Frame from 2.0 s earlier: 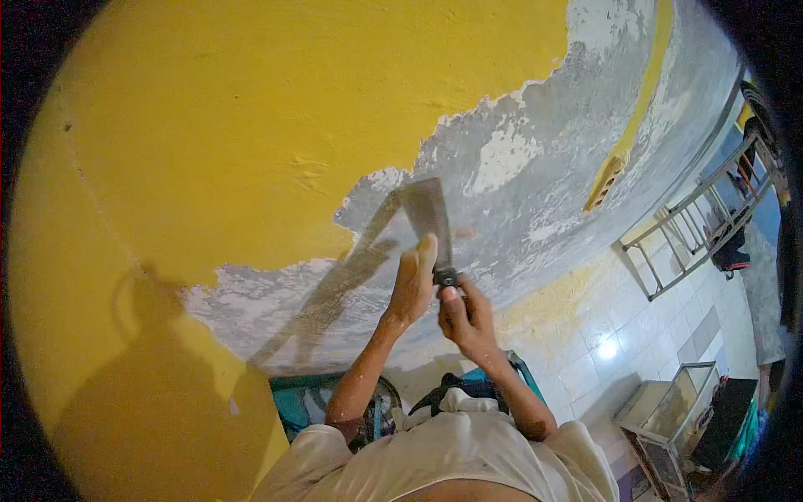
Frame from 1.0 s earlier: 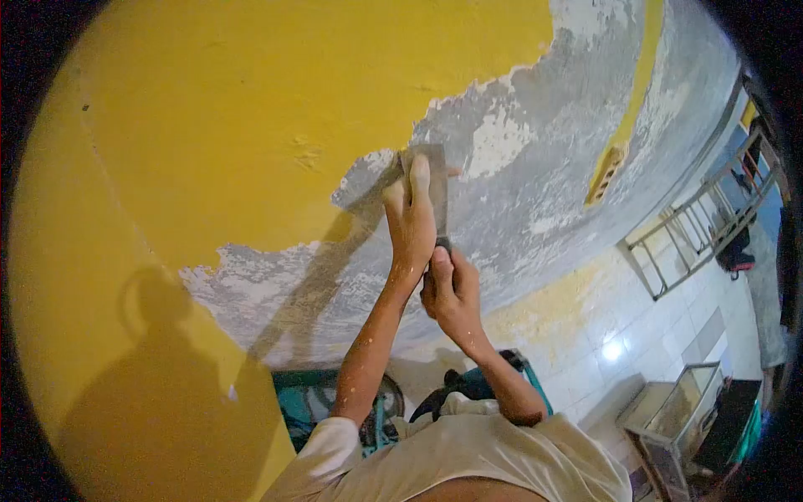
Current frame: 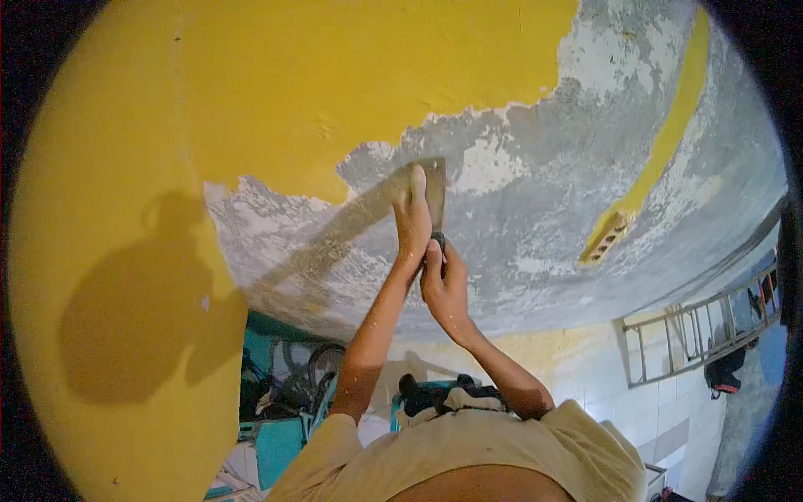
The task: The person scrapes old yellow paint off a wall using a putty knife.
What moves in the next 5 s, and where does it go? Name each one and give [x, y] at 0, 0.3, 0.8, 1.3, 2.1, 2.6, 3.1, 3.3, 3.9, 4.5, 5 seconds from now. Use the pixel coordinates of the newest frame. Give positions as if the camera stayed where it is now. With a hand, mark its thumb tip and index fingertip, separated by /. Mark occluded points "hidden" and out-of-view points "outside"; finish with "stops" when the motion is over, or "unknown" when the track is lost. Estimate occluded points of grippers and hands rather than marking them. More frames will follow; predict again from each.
metal putty knife with black handle: [437, 213] [439, 205] [444, 182] [452, 247] [465, 255] [417, 198] [408, 204] [409, 201] [416, 206] [483, 363] [474, 281]
left hand: [418, 163]/[435, 176] [421, 152]/[444, 170] [420, 125]/[436, 157] [426, 215]/[435, 227] [445, 272]/[452, 282] [405, 157]/[430, 177] [398, 150]/[427, 168] [400, 158]/[426, 179] [402, 151]/[431, 170] [406, 358]/[407, 337] [442, 218]/[445, 195]
right hand: [430, 239]/[424, 239] [433, 234]/[422, 239] [441, 215]/[433, 220] [456, 273]/[449, 278] [466, 284]/[459, 289] [409, 230]/[400, 239] [403, 228]/[392, 240] [399, 234]/[386, 247] [411, 232]/[396, 250] [489, 372]/[499, 379] [482, 301]/[489, 306]

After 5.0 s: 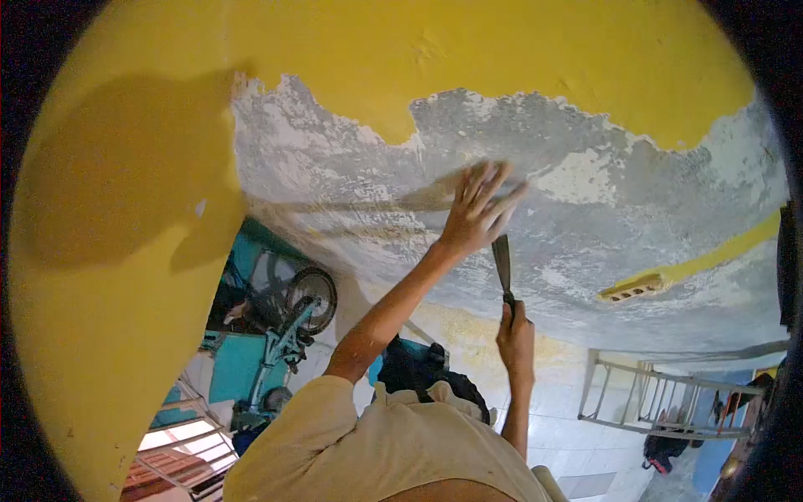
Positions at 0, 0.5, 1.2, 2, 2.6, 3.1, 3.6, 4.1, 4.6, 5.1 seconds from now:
metal putty knife with black handle: [506, 281] [454, 184] [428, 168] [462, 202] [436, 182] [443, 193] [445, 188] [442, 192] [436, 181] [433, 173]
left hand: [506, 207]/[523, 185] [432, 144]/[474, 163] [391, 121]/[438, 139] [442, 151]/[475, 167] [413, 133]/[449, 151] [428, 146]/[455, 158] [424, 136]/[454, 153] [427, 144]/[453, 160] [419, 135]/[443, 152] [415, 120]/[438, 141]
right hand: [507, 306]/[510, 312] [454, 233]/[461, 210] [427, 217]/[436, 198] [457, 239]/[464, 225] [432, 220]/[440, 205] [432, 231]/[443, 219] [440, 224]/[449, 208] [430, 225]/[438, 211] [427, 217]/[436, 202] [422, 210]/[432, 194]

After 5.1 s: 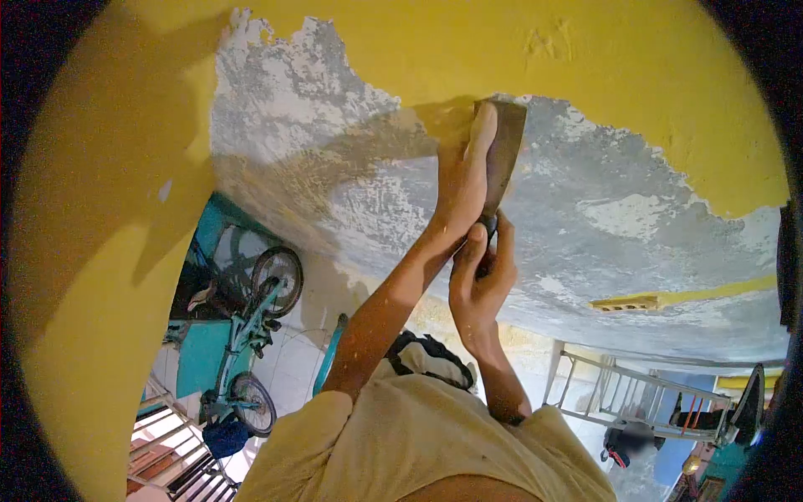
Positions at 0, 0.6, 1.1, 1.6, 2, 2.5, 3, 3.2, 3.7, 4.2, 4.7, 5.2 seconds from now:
metal putty knife with black handle: [494, 186] [496, 187] [478, 207] [495, 164] [491, 207] [499, 195] [500, 205] [498, 204] [500, 208] [516, 222] [498, 203] [496, 195]
left hand: [485, 116]/[504, 147] [484, 114]/[498, 138] [472, 141]/[488, 177] [481, 82]/[501, 125] [481, 146]/[492, 176] [483, 129]/[502, 159] [489, 143]/[509, 172] [485, 137]/[505, 170] [487, 141]/[506, 171] [511, 156]/[524, 185] [485, 134]/[504, 161] [479, 125]/[500, 152]
right hand: [476, 230]/[485, 209] [474, 229]/[482, 207] [459, 245]/[472, 223] [479, 207]/[487, 186] [480, 248]/[487, 227] [485, 236]/[496, 215] [488, 249]/[499, 230] [484, 247]/[496, 225] [487, 250]/[496, 234] [502, 262]/[514, 241] [487, 242]/[499, 221] [483, 243]/[496, 219]

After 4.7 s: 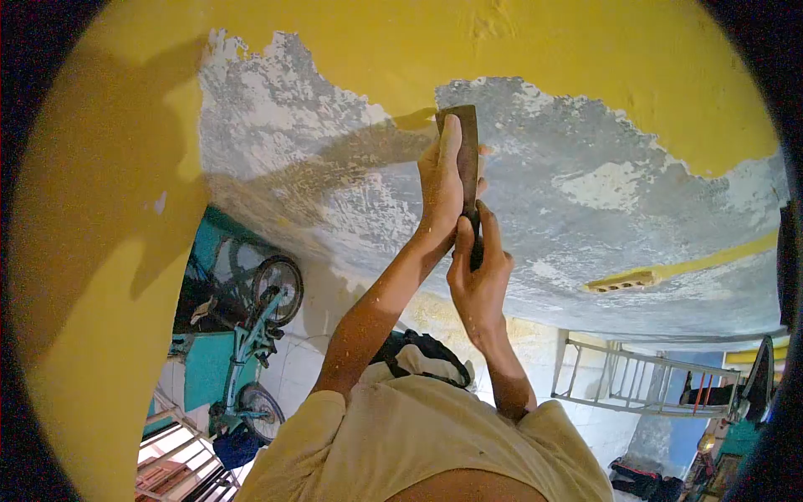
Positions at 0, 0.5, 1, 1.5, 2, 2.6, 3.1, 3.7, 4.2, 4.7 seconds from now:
metal putty knife with black handle: [468, 184] [465, 177] [473, 173] [455, 200] [452, 186] [460, 180] [460, 181] [455, 194] [453, 194] [449, 162]
left hand: [448, 120]/[472, 145] [441, 112]/[466, 137] [445, 103]/[469, 122] [442, 136]/[457, 164] [435, 120]/[454, 154] [438, 114]/[462, 142] [434, 108]/[457, 135] [436, 124]/[454, 160] [431, 132]/[451, 170] [417, 97]/[451, 141]
right hand: [461, 223]/[472, 202] [458, 224]/[469, 201] [461, 215]/[471, 196] [448, 234]/[455, 215] [443, 224]/[453, 203] [449, 222]/[460, 201] [448, 218]/[455, 197] [446, 230]/[456, 210] [446, 238]/[458, 216] [444, 216]/[453, 193]

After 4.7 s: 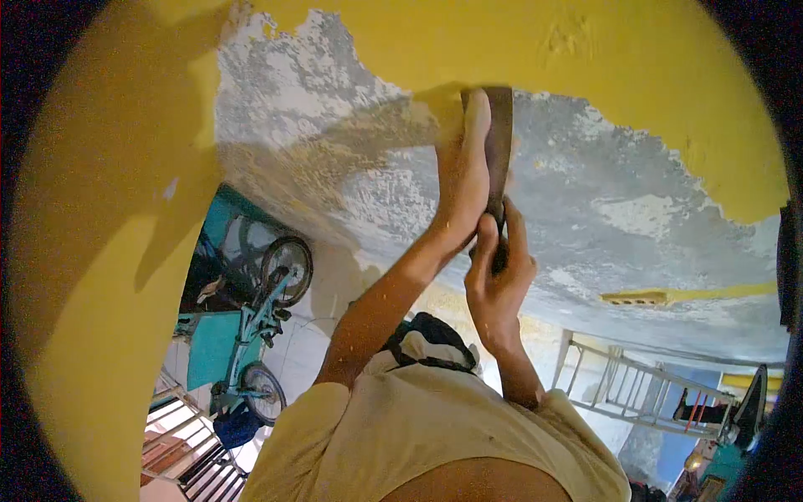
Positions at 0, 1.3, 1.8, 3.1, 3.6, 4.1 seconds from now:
metal putty knife with black handle: [497, 177] [495, 190] [493, 189] [473, 272] [452, 254] [487, 213]
left hand: [473, 103]/[500, 153] [475, 113]/[497, 151] [472, 104]/[495, 147] [382, 322]/[386, 305] [417, 263]/[424, 252] [473, 150]/[499, 171]
right hand: [485, 232]/[495, 208] [482, 234]/[494, 211] [483, 231]/[493, 209] [474, 303]/[482, 292] [457, 284]/[457, 272] [481, 256]/[483, 244]

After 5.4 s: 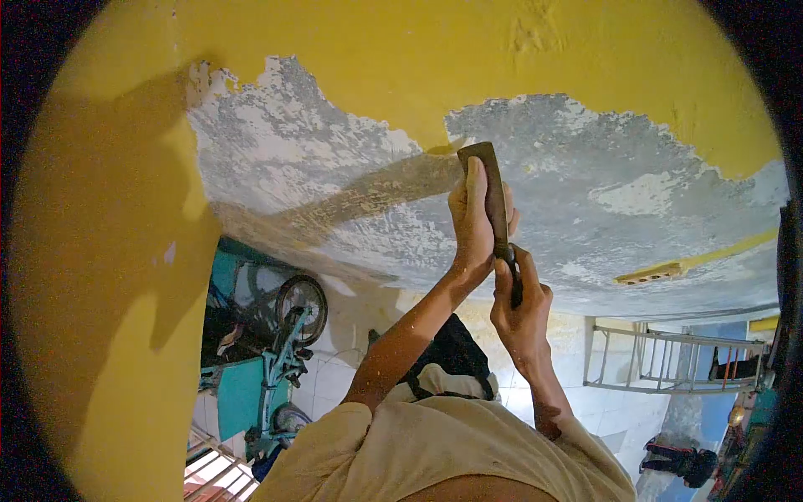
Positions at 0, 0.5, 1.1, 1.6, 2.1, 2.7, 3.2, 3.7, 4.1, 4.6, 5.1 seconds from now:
metal putty knife with black handle: [498, 223] [485, 222] [481, 209] [480, 190] [485, 219] [480, 216] [478, 200] [479, 214] [487, 226] [481, 219] [489, 223]
left hand: [471, 161]/[494, 193] [458, 158]/[482, 191] [446, 136]/[477, 173] [442, 121]/[473, 152] [457, 155]/[481, 193] [447, 142]/[476, 178] [440, 128]/[472, 163] [443, 141]/[477, 175] [449, 157]/[478, 194] [440, 162]/[473, 190] [445, 161]/[479, 191]
right hand: [498, 269]/[504, 252] [488, 259]/[488, 248] [479, 252]/[482, 235] [476, 239]/[477, 223] [478, 265]/[482, 245] [477, 261]/[481, 244] [476, 242]/[474, 230] [482, 255]/[482, 244] [489, 263]/[491, 251] [481, 260]/[485, 244] [488, 268]/[495, 253]

